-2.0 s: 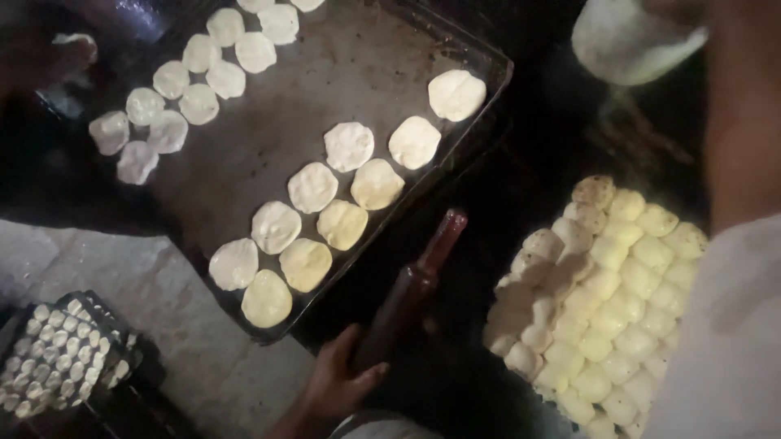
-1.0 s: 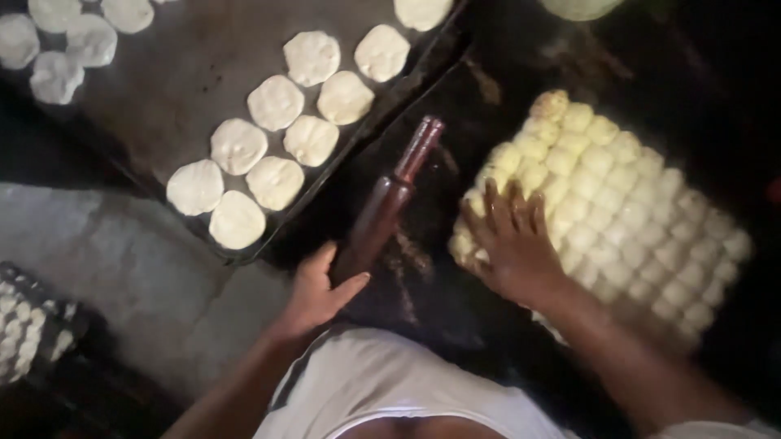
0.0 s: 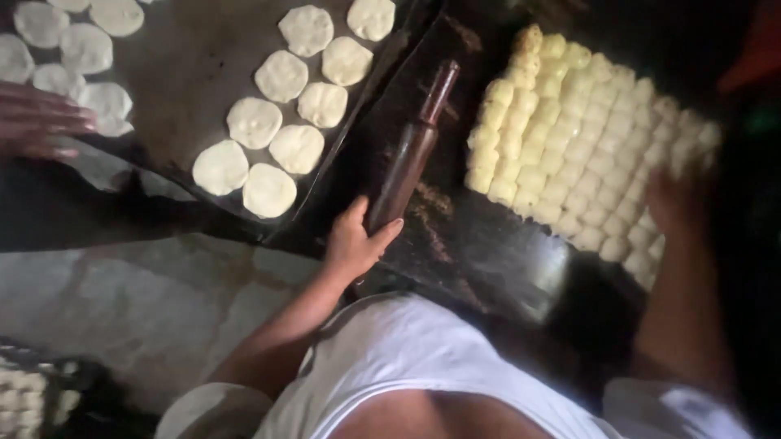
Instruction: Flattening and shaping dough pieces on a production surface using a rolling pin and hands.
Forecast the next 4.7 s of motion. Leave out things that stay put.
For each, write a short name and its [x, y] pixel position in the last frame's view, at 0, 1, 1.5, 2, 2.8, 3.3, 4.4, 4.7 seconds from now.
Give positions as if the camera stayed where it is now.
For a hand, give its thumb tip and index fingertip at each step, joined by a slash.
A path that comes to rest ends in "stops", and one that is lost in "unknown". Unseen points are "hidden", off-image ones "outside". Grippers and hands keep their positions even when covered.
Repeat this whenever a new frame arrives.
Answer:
dark wooden rolling pin: [398, 185] [338, 205] [310, 206] [339, 216] [422, 221] [446, 233] [430, 251] [413, 257]
small pale dough piece: hidden hidden hidden hidden [465, 266] [460, 265] [320, 94] hidden
left hand: [402, 220]/[380, 217] [327, 269]/[317, 240] [302, 276]/[294, 246] [324, 262]/[306, 226] [397, 245]/[390, 209] [428, 237]/[430, 205] [403, 251]/[415, 231] [393, 258]/[406, 232]
right hand: [676, 177]/[689, 175] [455, 194]/[471, 157] [481, 259]/[507, 243] [435, 183]/[438, 165] [429, 306]/[457, 262] [541, 248]/[538, 248] [358, 54]/[359, 26] unknown

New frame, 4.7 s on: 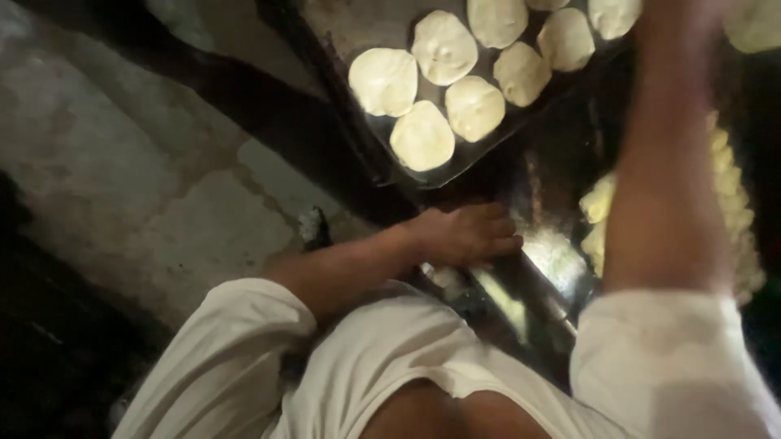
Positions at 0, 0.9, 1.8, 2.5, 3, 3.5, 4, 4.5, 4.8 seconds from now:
dark wooden rolling pin: [512, 266] [523, 233] [541, 289] [529, 272] [536, 263] [528, 247] [535, 240] [553, 280] [533, 296]
small pale dough piece: hidden [554, 307] [547, 316] [623, 154] hidden hidden hidden hidden hidden
small pale dough piece: hidden hidden hidden hidden hidden [659, 289] [618, 343] stops
left hand: [489, 256]/[518, 240] [496, 245]/[516, 210] [530, 281]/[564, 264] [490, 253]/[521, 241] [479, 254]/[530, 236] [497, 251]/[527, 224] [506, 249]/[529, 219] [559, 279]/[563, 252] [517, 272]/[541, 275]

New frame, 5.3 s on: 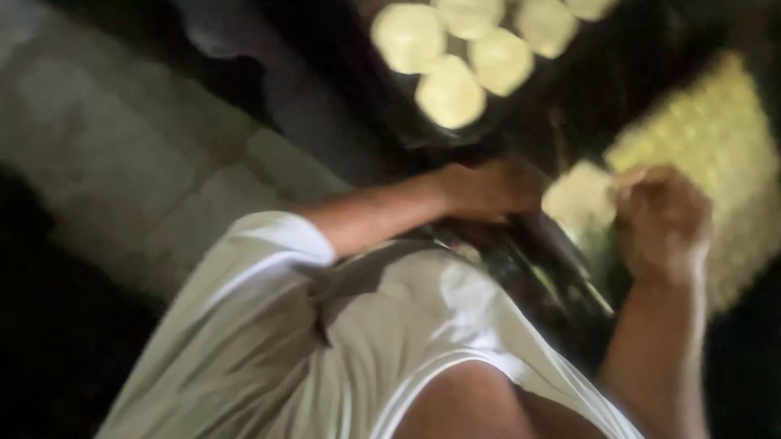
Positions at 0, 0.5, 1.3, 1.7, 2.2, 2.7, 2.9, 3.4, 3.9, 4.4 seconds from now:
dark wooden rolling pin: [539, 234] [516, 224] [536, 193] [545, 197] [565, 241] [514, 253] [552, 244] [547, 234] [520, 237] [559, 196]
small pale dough piece: hidden hidden [585, 268] [571, 266] [557, 273] [571, 255] [593, 193] hidden hidden hidden
small pale dough piece: hidden hidden hidden hidden hidden hidden hidden hidden [641, 252] [596, 268]
left hand: [509, 222]/[540, 202] [514, 222]/[545, 198] [513, 206]/[530, 168] [509, 206]/[531, 169] [579, 232]/[594, 205] [493, 230]/[523, 228] [508, 222]/[545, 209] [513, 192]/[548, 193] [487, 234]/[530, 213] [525, 208]/[546, 170]
right hand: [650, 200]/[643, 181] outside [600, 275]/[597, 266] [524, 290]/[554, 260] [645, 306]/[636, 305] [588, 264]/[593, 261] [647, 195]/[678, 171] outside [631, 261]/[640, 247] [594, 293]/[624, 260]

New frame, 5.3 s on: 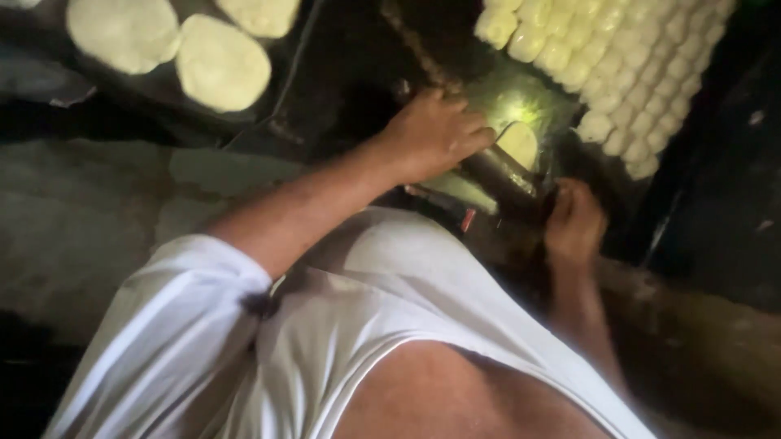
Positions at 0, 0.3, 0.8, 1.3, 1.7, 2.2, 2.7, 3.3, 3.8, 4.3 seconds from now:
dark wooden rolling pin: [486, 159] [452, 182] [459, 149] [453, 146] [475, 140] [476, 97] [521, 151] [506, 175] [499, 131] [486, 137]
small pale dough piece: hidden hidden hidden hidden [633, 126] [553, 164] [524, 178] [540, 156] outside hidden
left hand: [458, 143]/[484, 131] [422, 169]/[451, 155] [414, 131]/[445, 108] [404, 149]/[432, 126] [437, 159]/[462, 111] [444, 125]/[446, 69] [484, 157]/[511, 105] [485, 146]/[511, 137] [439, 129]/[471, 100] [433, 129]/[468, 98]
right hand: [566, 190]/[562, 182] [541, 154]/[545, 144] outside outside [652, 132]/[652, 122] [555, 181]/[564, 140] [597, 186]/[594, 184] [559, 164]/[568, 145] outside unknown

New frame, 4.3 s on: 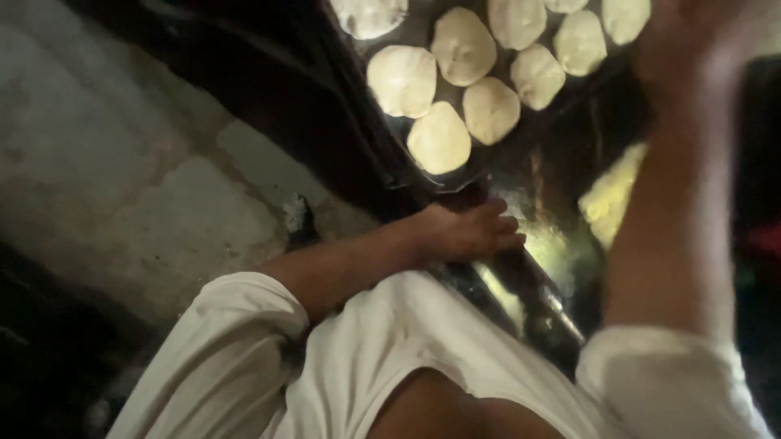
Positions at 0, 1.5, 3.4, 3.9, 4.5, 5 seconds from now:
dark wooden rolling pin: [517, 268] [525, 283] [511, 262] [505, 253] [516, 235] [512, 270]
left hand: [481, 242]/[518, 235] [504, 271]/[536, 244] [485, 214]/[490, 206] [468, 244]/[501, 225] [486, 242]/[508, 212] [487, 271]/[517, 245]

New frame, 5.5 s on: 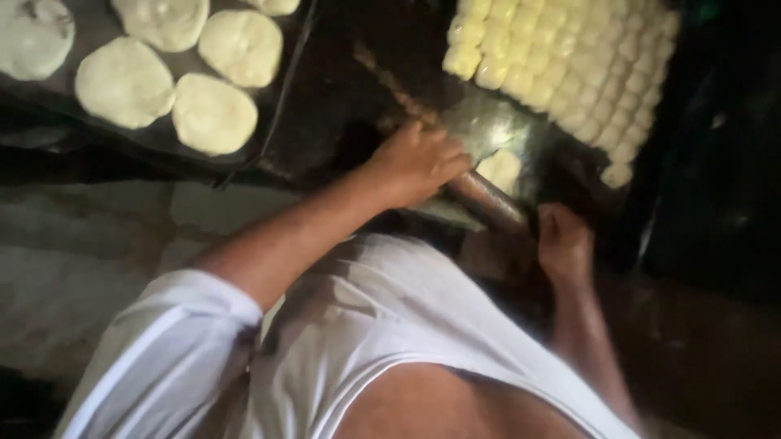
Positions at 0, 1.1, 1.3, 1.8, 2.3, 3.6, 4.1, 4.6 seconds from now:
dark wooden rolling pin: [470, 187] [396, 161] [404, 159] [432, 142] [436, 124] [470, 176] [433, 182] hidden
small pale dough piece: hidden hidden hidden hidden [569, 173] [497, 161] [480, 151] [185, 101]
left hand: [445, 173]/[468, 157] [368, 171]/[385, 133] [366, 166]/[376, 125] [400, 164]/[413, 116] [415, 149]/[410, 101] [435, 185]/[462, 150] [398, 183]/[418, 157] [397, 142]/[396, 92]

